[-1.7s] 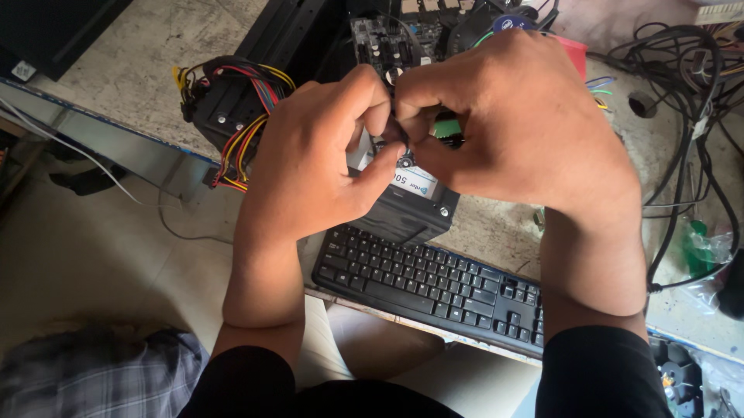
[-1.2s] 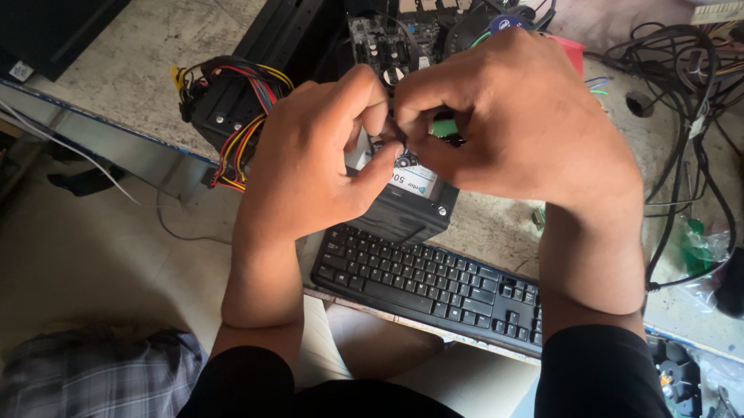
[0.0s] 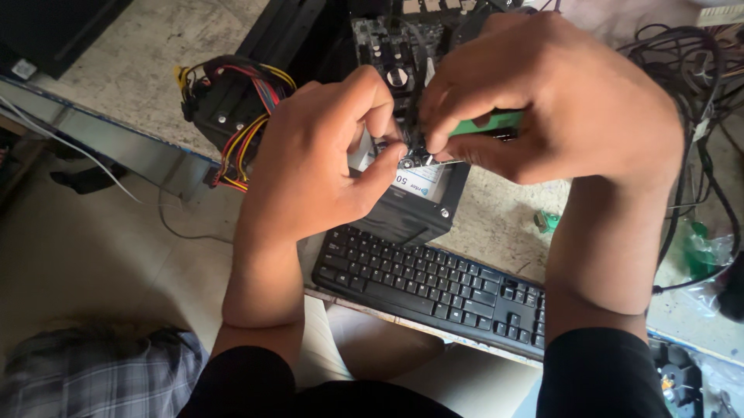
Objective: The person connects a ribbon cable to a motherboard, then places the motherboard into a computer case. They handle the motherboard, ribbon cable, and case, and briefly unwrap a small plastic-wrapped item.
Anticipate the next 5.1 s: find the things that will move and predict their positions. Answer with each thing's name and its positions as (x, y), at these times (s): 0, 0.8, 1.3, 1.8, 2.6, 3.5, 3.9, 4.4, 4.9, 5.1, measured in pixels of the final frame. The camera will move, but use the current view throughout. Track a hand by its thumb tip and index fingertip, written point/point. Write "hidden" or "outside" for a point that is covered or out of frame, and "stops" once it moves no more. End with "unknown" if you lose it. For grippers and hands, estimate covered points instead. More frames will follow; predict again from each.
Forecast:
motherboard with CPU fan and green RAM: (430, 46) (340, 53) (350, 82) (360, 83) (352, 81) (358, 80) (361, 82) (357, 84) stops
black ribbon cable: (414, 102) (328, 117) (340, 141) (367, 103) (346, 133) (361, 100) (366, 93) (359, 117) (356, 129) (353, 131)
left hand: (400, 146)/(371, 132) (330, 153)/(285, 141) (341, 162)/(304, 151) (345, 163)/(316, 143) (342, 162)/(308, 148) (345, 162)/(309, 151) (347, 163)/(318, 146) (343, 163)/(308, 153) stops
right hand: (452, 160)/(435, 146) (363, 165)/(332, 158) (379, 168)/(361, 144) (368, 164)/(346, 151) (379, 185)/(344, 167) (381, 169)/(360, 158) (377, 179)/(358, 153) (372, 180)/(399, 173) (370, 170)/(392, 172) (371, 174)/(381, 169)

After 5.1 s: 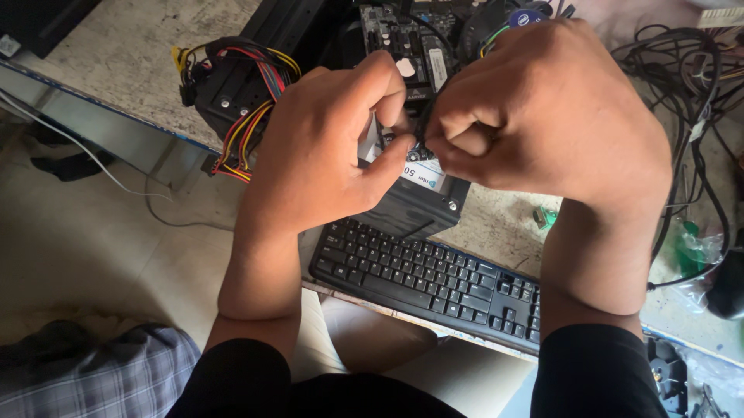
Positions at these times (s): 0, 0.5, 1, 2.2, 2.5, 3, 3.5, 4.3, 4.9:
motherboard with CPU fan and green RAM: (444, 44) (463, 42) (462, 41) (493, 47) (485, 42) (476, 46) (474, 47) (466, 43) (456, 40)
black ribbon cable: (431, 95) (447, 87) (443, 79) (463, 71) (453, 70) (444, 71) stops
left hand: (408, 135)/(376, 123) (418, 134)/(389, 119) (413, 133)/(388, 116) (430, 134)/(404, 117) (424, 129)/(396, 111) (422, 131)/(387, 114) (421, 130)/(386, 114) (420, 129)/(387, 115) (423, 128)/(390, 119)
right hand: (444, 147)/(462, 140) (455, 152)/(491, 146) (451, 157)/(462, 148) (511, 194)/(483, 169) (502, 171)/(476, 145) (500, 158)/(484, 147) (490, 163)/(484, 154) (476, 136)/(476, 117) (480, 125)/(465, 112)

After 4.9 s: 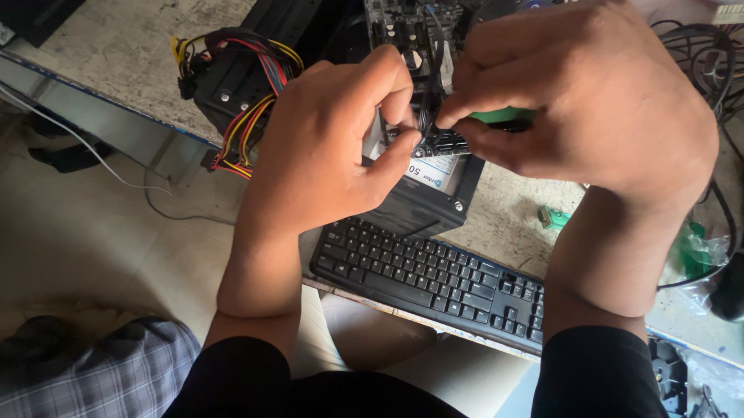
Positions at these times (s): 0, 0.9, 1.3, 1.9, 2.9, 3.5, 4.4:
motherboard with CPU fan and green RAM: (446, 44) (454, 44) (453, 47) (441, 45) (446, 13) (444, 6) (439, 7)
black ribbon cable: (436, 77) (438, 77) (437, 80) (428, 80) (424, 70) stops
left hand: (414, 131)/(381, 123) (411, 129)/(384, 118) (406, 129)/(383, 117) (406, 133)/(377, 117) (403, 129)/(372, 106) (401, 129)/(374, 98) (404, 132)/(382, 91)
right hand: (471, 128)/(456, 115) (447, 142)/(479, 147) (452, 150)/(474, 150) (461, 132)/(451, 119) (441, 124)/(453, 115) (437, 134)/(464, 117) (436, 137)/(485, 111)

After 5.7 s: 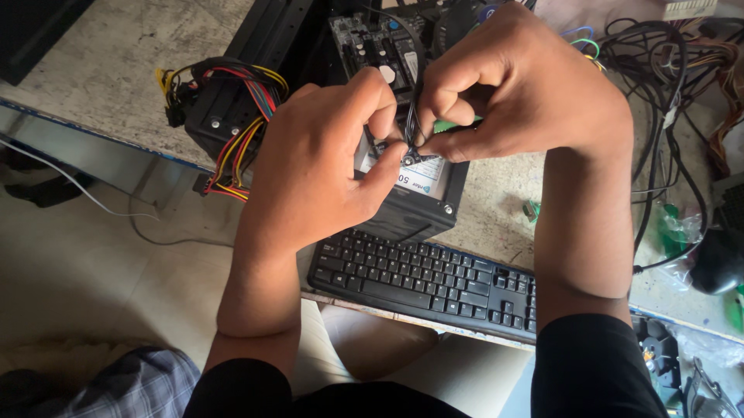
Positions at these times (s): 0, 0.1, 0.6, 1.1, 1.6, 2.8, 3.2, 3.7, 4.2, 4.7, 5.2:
motherboard with CPU fan and green RAM: (423, 44) (423, 45) (416, 46) (421, 46) (417, 48) (401, 55) (399, 57) (407, 57) stops
left hand: (403, 145)/(382, 116) (402, 145)/(379, 124) (402, 148)/(379, 127) (406, 143)/(376, 131) (406, 144)/(377, 132) (411, 149)/(384, 130) (412, 150)/(382, 137) (419, 150)/(394, 134) (419, 150)/(392, 136) (415, 144)/(395, 133) (418, 146)/(398, 133)
right hand: (435, 148)/(467, 121) (436, 149)/(485, 118) (427, 149)/(473, 121) (433, 146)/(465, 122) (434, 150)/(471, 120) (432, 146)/(446, 108) (428, 151)/(439, 104) (438, 149)/(442, 97) (439, 146)/(428, 90) (436, 147)/(443, 94) (455, 142)/(426, 77)

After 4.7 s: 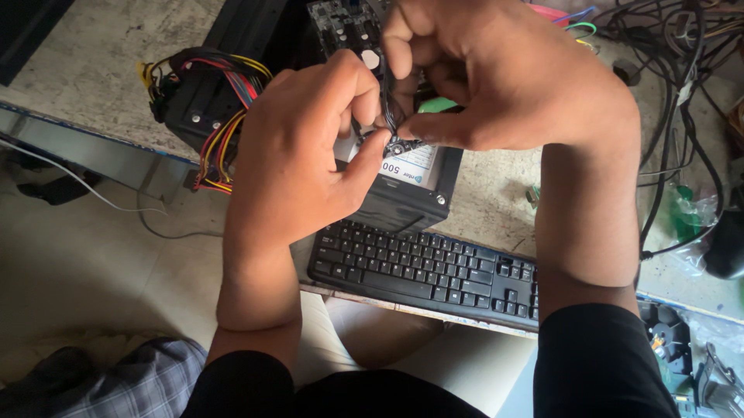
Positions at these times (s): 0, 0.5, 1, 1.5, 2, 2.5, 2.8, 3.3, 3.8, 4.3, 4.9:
motherboard with CPU fan and green RAM: (370, 37) (374, 39) (409, 39) (437, 33) (473, 38) (483, 41) (497, 48) (514, 50) (522, 52) (523, 47) (479, 17)
black ribbon cable: (387, 84) (391, 85) (384, 54) (387, 40) (411, 39) (421, 41) (436, 37) (454, 9) (453, 27) (444, 30) hidden
left hand: (388, 133)/(360, 122) (391, 135)/(364, 122) (380, 126)/(360, 116) (378, 126)/(365, 106) (395, 118)/(384, 109) (407, 116)/(394, 109) (421, 133)/(427, 86) (453, 120)/(457, 92) (460, 119)/(468, 102) (457, 113)/(465, 96) (423, 98)/(421, 85)
right hand: (410, 136)/(413, 78) (430, 130)/(393, 60) (440, 77)/(426, 7) (590, 324)/(583, 304) (583, 403)/(591, 400) (614, 374)/(591, 371) (653, 276)/(613, 277) (582, 75)/(580, 83) (587, 84)/(584, 83) (596, 90)/(595, 80) (611, 64)/(622, 45)

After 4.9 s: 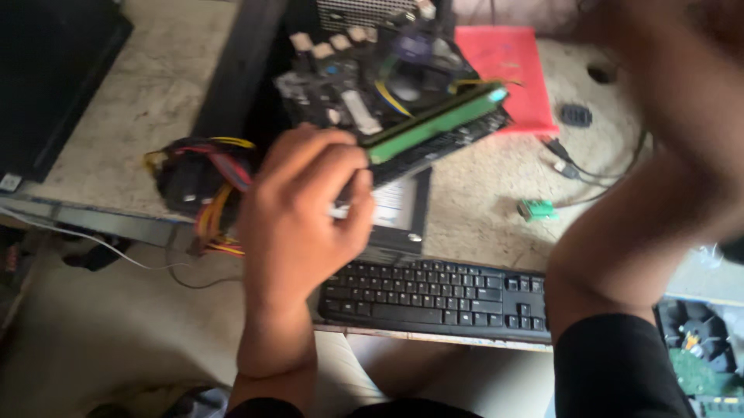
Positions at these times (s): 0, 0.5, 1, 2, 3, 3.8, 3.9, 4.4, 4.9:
motherboard with CPU fan and green RAM: (395, 102) (277, 124) (350, 138) (426, 285) (416, 378) (450, 281) (451, 268) (452, 251) (443, 327)
open black computer case: (267, 110) (267, 110) (283, 91) (349, 166) (340, 168) (354, 150) stops
left hand: (364, 171)/(358, 163) (298, 201)/(283, 181) (353, 224)/(331, 155) (458, 394)/(449, 353) outside (371, 129)/(358, 99) (377, 143)/(366, 107) (379, 145)/(361, 141) (375, 109)/(380, 102)
right hand: (542, 100)/(553, 79) (480, 212)/(531, 162) (336, 309)/(359, 266) (433, 396)/(474, 374) (485, 412)/outside (424, 417)/(511, 338) (423, 411)/(512, 329) (427, 407)/(515, 314) outside/(510, 351)

